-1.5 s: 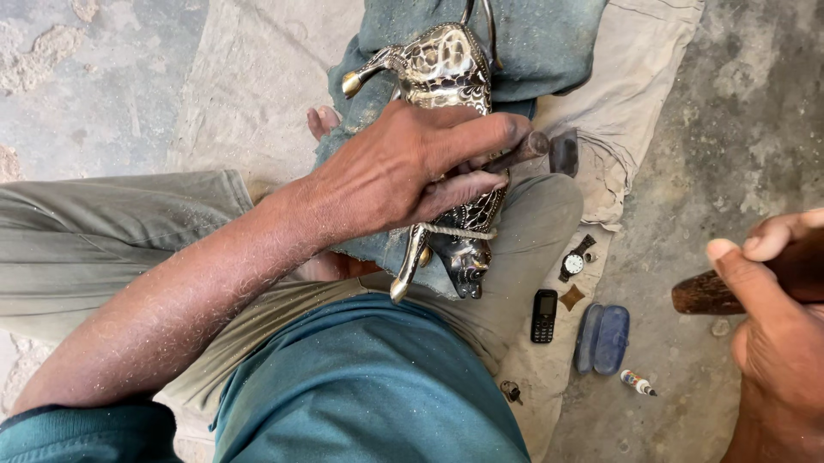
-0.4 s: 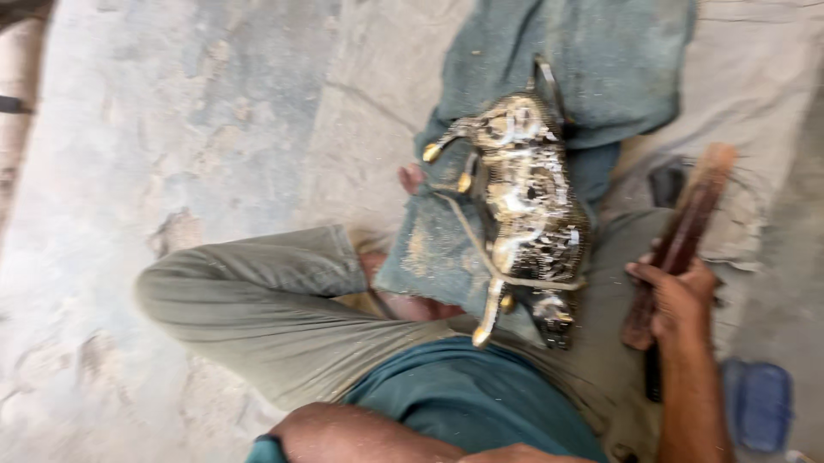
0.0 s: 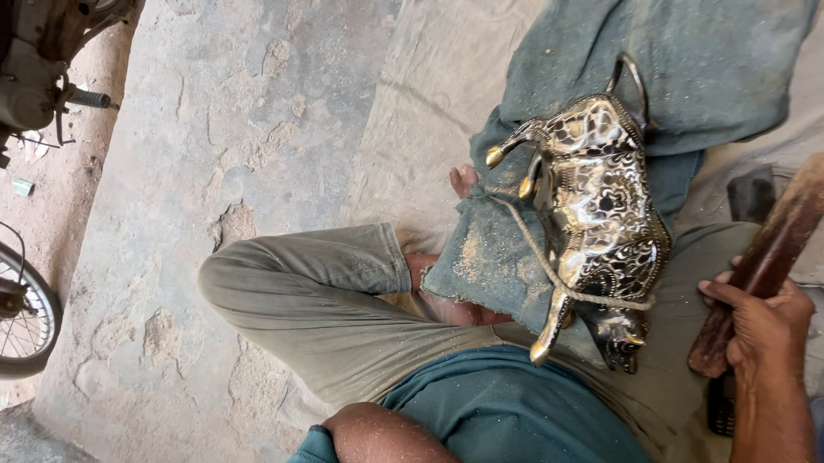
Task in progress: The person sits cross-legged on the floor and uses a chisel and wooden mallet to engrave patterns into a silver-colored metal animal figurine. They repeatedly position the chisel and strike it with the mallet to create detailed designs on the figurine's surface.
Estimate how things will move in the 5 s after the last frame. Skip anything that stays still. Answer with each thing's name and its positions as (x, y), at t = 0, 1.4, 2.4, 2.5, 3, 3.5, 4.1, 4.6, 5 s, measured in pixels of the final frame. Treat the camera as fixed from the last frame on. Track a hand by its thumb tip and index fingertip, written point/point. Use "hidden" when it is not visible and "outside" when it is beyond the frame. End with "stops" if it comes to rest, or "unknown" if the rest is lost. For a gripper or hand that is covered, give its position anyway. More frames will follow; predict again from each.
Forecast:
wooden mallet stick: (765, 261) outside outside outside outside (815, 418) outside outside outside
metal chisel: hidden (777, 243) outside (799, 326) (786, 320) (774, 335) (789, 338) stops
left hand: (581, 444)/(596, 440) (751, 275)/(786, 230) (808, 333)/outside (762, 349)/(810, 322) (777, 342)/outside (744, 316)/(797, 316) (768, 321)/outside (787, 340)/outside (783, 321)/outside
right hand: (703, 270)/(731, 252) outside (781, 436)/(774, 358) (789, 447)/outside outside outside (767, 453)/(821, 457) (765, 446)/(811, 455) (755, 443)/(801, 456)

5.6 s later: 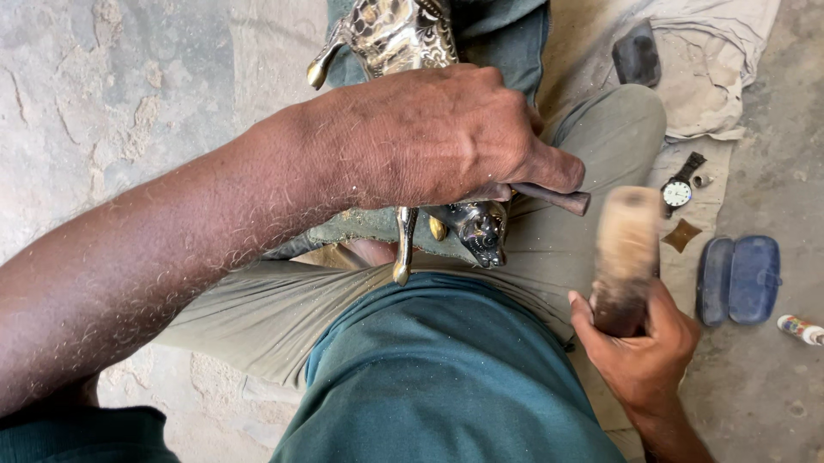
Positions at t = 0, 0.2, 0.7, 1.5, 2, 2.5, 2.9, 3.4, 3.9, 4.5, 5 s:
wooden mallet stick: (624, 264) (633, 263) (692, 216) (791, 191) (786, 175) (685, 155) (681, 169) (768, 160) outside outside (807, 84)
metal chisel: (541, 194) (543, 195) (538, 127) (551, 121) (557, 125) (554, 125) (554, 131) (561, 131) (564, 132) (553, 49) (568, 69)
engraved silver metal animal figurine: (429, 111) (429, 111) (441, 109) (455, 106) (453, 98) (450, 83) (445, 86) (450, 80) (449, 77) (467, 68) (455, 68)
left hand: (521, 192)/(597, 176) (517, 175)/(580, 173) (520, 155)/(553, 109) (535, 149)/(579, 85) (538, 149)/(584, 96) (533, 152)/(586, 99) (530, 145)/(570, 110) (540, 151)/(600, 106) (542, 153)/(611, 115) (550, 93)/(573, 23) (549, 106)/(598, 22)
right hand: (570, 299)/(604, 293) (573, 299)/(605, 292) (620, 276)/(652, 238) (707, 214)/(732, 190) (693, 210)/(716, 196) (692, 209)/(717, 186) (688, 221)/(714, 206) (682, 215)/(715, 208) (687, 205)/(723, 204) (733, 163)/(769, 127) (716, 175)/(736, 140)

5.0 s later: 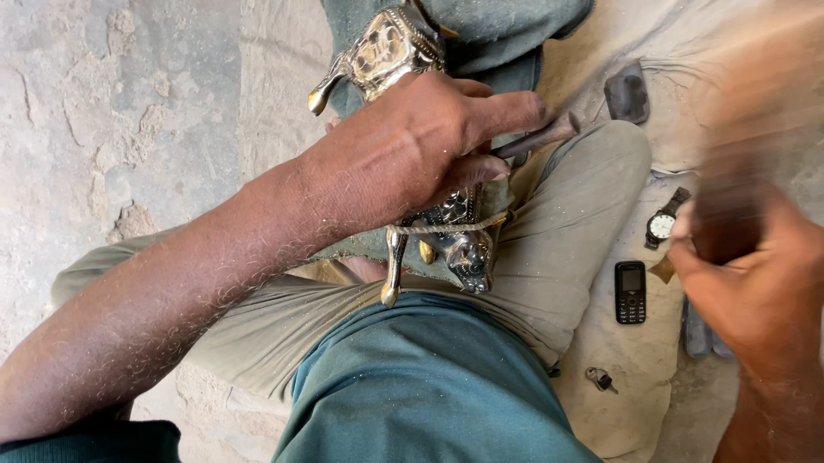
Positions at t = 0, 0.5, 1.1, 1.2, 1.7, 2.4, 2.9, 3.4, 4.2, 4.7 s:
wooden mallet stick: (747, 161) (682, 168) (651, 189) (736, 194) (735, 200) (720, 191) (684, 300) (610, 314) (655, 391) (565, 316)
metal chisel: (525, 143) (528, 148) (535, 146) (535, 146) (539, 143) (540, 142) (487, 178) (467, 226) (431, 222) (449, 231)
engraved silver metal animal figurine: (425, 135) (420, 132) (418, 124) (420, 123) (420, 116) (415, 109) (386, 130) (368, 134) (332, 114) (352, 117)
left hand: (509, 173)/(551, 105) (502, 178)/(568, 116) (508, 174)/(576, 108) (508, 169)/(579, 110) (509, 169)/(578, 111) (511, 173)/(593, 115) (464, 197)/(539, 143) (446, 196)/(506, 194) (412, 206)/(460, 217) (435, 204)/(476, 219)
right hand: (670, 235)/(687, 205) (654, 241)/(676, 224) (638, 241)/(657, 226) (637, 232)/(665, 217) (632, 233)/(657, 225) (625, 238)/(643, 223) (586, 313)/(634, 278) (525, 340)/(557, 329) (525, 337)/(540, 341) (510, 330)/(528, 330)

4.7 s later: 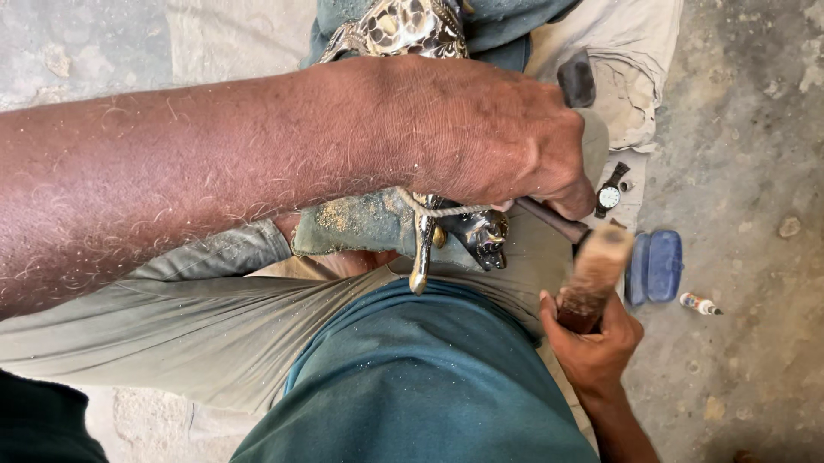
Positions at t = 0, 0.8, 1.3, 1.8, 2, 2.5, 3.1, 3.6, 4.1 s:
wooden mallet stick: (592, 280) (662, 337) (688, 358) (664, 333) (584, 269) (683, 199) (734, 194) (710, 197) (642, 178)
metal chisel: (543, 215) (538, 221) (537, 220) (533, 219) (542, 218) (479, 134) (523, 172) (530, 174) (523, 70)
left hand: (533, 192)/(564, 203) (543, 192)/(585, 219) (534, 200)/(575, 215) (511, 208)/(565, 219) (547, 187)/(586, 209) (470, 178)/(465, 133) (491, 170)/(545, 145) (499, 156)/(566, 145) (512, 133)/(542, 62)
right hand: (542, 299)/(563, 297) (555, 303)/(573, 306) (579, 309)/(613, 307) (562, 296)/(580, 300) (525, 296)/(545, 290) (599, 240)/(624, 223) (655, 215)/(676, 205) (624, 240)/(649, 217) (598, 228)/(617, 197)

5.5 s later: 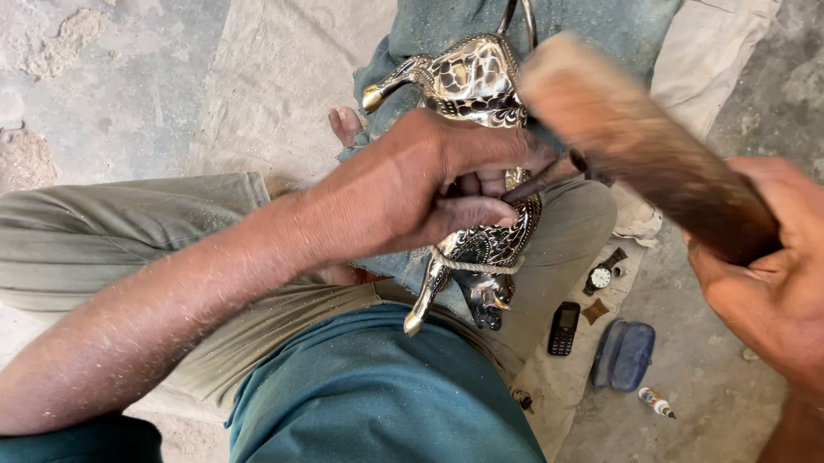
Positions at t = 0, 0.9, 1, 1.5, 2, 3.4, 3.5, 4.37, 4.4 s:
wooden mallet stick: (657, 154) (699, 217) (721, 209) outside outside outside (727, 195) (731, 273) (721, 279)
metal chisel: (541, 181) (544, 190) (553, 172) (545, 203) (540, 216) (558, 190) (557, 196) (556, 249) (556, 253)
engraved silver metal animal figurine: (482, 174) (475, 171) (473, 169) (464, 165) (452, 161) (476, 189) (479, 193) (482, 215) (482, 216)
left hand: (519, 220)/(557, 152) (520, 228)/(567, 172) (521, 211)/(557, 159) (513, 232)/(577, 178) (507, 244)/(573, 192) (526, 225)/(564, 169) (529, 228)/(568, 175) (529, 265)/(564, 239) (529, 266)/(563, 240)
right hand: (714, 238)/(727, 196) (677, 302)/(691, 286) (662, 298)/(674, 269) (721, 295)/(791, 276) (755, 303)/(805, 295) (755, 283)/(799, 243) (721, 279)/(741, 253) (710, 338)/(746, 326) (717, 343)/(751, 329)

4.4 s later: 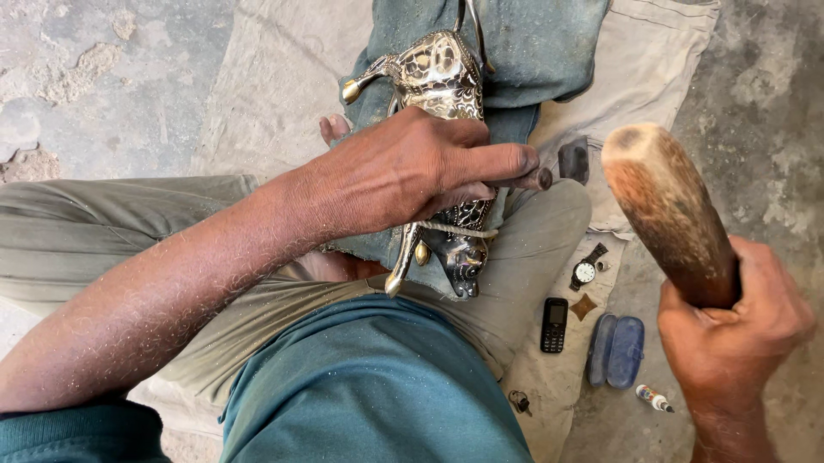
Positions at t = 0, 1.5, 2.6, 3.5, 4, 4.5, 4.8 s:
wooden mallet stick: (676, 219) (726, 263) (652, 218) (634, 237) (697, 314) (660, 281) (660, 307)
metal chisel: (515, 180) (549, 147) (562, 171) (562, 192) (553, 224) (549, 233) (536, 229)
engraved silver metal animal figurine: (448, 153) (467, 163) (474, 164) (481, 168) (479, 171) (470, 171) (476, 175)
left hand: (493, 195)/(520, 167) (522, 172)/(560, 123) (536, 190)/(576, 155) (535, 210)/(583, 174) (532, 229)/(581, 208) (533, 207)/(582, 218) (539, 245)/(555, 218)
right hand: (682, 280)/(707, 258) (659, 256)/(709, 240) (616, 280)/(630, 264) (634, 288)/(652, 263) (623, 293)/(663, 276) (584, 309)/(604, 308) (588, 324)/(631, 307)

